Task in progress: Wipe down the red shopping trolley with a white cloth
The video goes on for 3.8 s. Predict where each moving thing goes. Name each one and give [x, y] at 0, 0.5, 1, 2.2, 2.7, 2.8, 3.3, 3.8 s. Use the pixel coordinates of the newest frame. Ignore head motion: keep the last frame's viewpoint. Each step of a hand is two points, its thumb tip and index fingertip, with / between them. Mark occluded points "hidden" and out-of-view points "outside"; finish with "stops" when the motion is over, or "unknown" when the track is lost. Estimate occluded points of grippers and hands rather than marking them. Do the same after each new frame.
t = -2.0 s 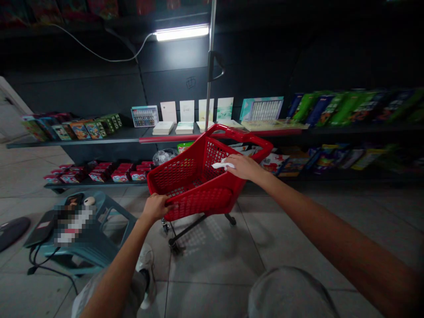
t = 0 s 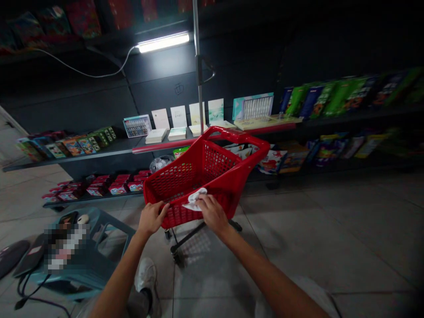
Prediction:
white cloth: [195, 200] [231, 194] hidden hidden [232, 196] [233, 194] [220, 174] [241, 167]
left hand: [168, 205]/[164, 214] [174, 205]/[171, 211] [177, 203]/[172, 212] [174, 203]/[169, 209] [168, 198]/[163, 212] [169, 198]/[163, 211] [167, 199]/[163, 208] [173, 196]/[171, 205]
right hand: [201, 207]/[194, 204] [225, 197]/[230, 192] unknown

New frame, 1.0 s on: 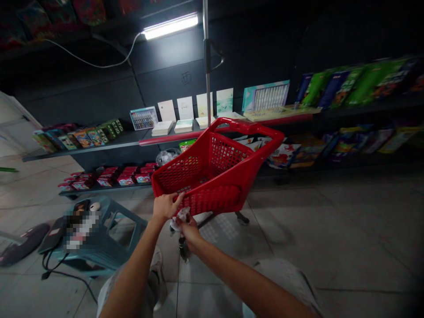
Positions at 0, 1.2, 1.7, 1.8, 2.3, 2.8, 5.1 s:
red shopping trolley: [211, 172] [208, 171] [203, 174] [203, 174] [204, 174] [204, 172] [193, 169]
white cloth: hidden hidden [238, 189] [240, 187] [227, 166] [250, 159] [236, 170]
left hand: [183, 194]/[177, 203] [179, 194]/[175, 200] [173, 189]/[169, 202] [174, 189]/[169, 201] [172, 190]/[169, 199] [179, 187]/[176, 196] [157, 176]/[158, 176]

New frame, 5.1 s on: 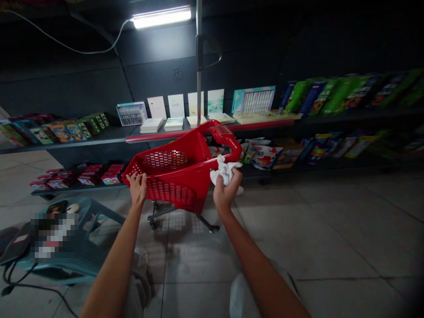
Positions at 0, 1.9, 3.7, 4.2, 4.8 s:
red shopping trolley: [182, 170] [163, 178] [142, 188] [144, 188] [162, 194]
white cloth: [224, 171] [215, 147] [191, 104] [183, 127] [216, 149]
left hand: [143, 176]/[145, 176] [154, 199]/[143, 184] [110, 202]/[106, 188] unknown
right hand: [220, 178]/[227, 169] [208, 138]/[205, 139] [186, 94]/[190, 76] [175, 111]/[178, 103] [214, 136]/[211, 135]

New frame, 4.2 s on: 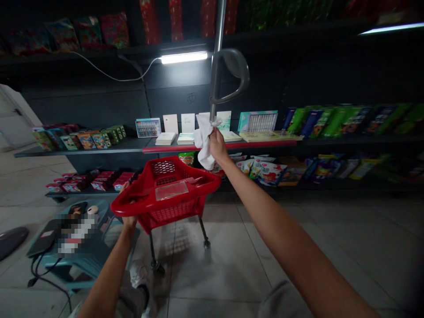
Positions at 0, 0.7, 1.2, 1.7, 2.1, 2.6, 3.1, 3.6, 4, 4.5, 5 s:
red shopping trolley: [169, 192] [185, 197] [182, 200] [179, 196] [184, 192] [186, 187] [184, 187] [185, 186] [187, 181] [191, 177] [191, 177]
white cloth: [205, 143] [234, 162] [239, 171] [210, 177] [185, 185] [171, 187] [202, 190] [239, 186] [222, 182] [175, 188] [173, 223]
right hand: [201, 131]/[202, 124] [233, 152]/[230, 151] [243, 162]/[241, 156] [217, 169]/[211, 165] [191, 185]/[188, 179] [175, 192]/[170, 188] [208, 187]/[204, 183] [246, 185]/[248, 183] [214, 184]/[227, 181] [174, 196]/[175, 183] [174, 223]/[170, 222]

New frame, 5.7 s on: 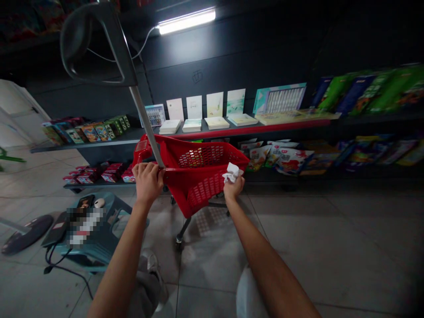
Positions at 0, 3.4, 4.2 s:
white cloth: [232, 173] [203, 179] [242, 173]
left hand: [163, 171]/[162, 173] [171, 175]/[161, 171] [159, 177]/[150, 169]
right hand: [227, 179]/[230, 172] [199, 183]/[201, 175] [245, 177]/[240, 170]

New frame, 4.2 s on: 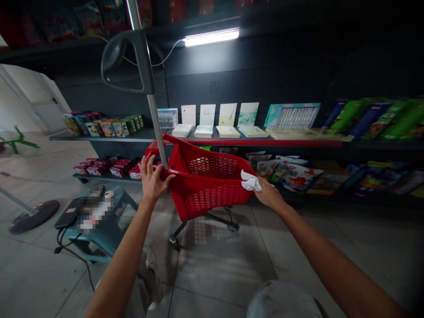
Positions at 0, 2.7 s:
white cloth: [250, 182] [241, 197]
left hand: [173, 176]/[165, 168] [103, 197]/[105, 192]
right hand: [253, 186]/[248, 179] [245, 203]/[240, 194]

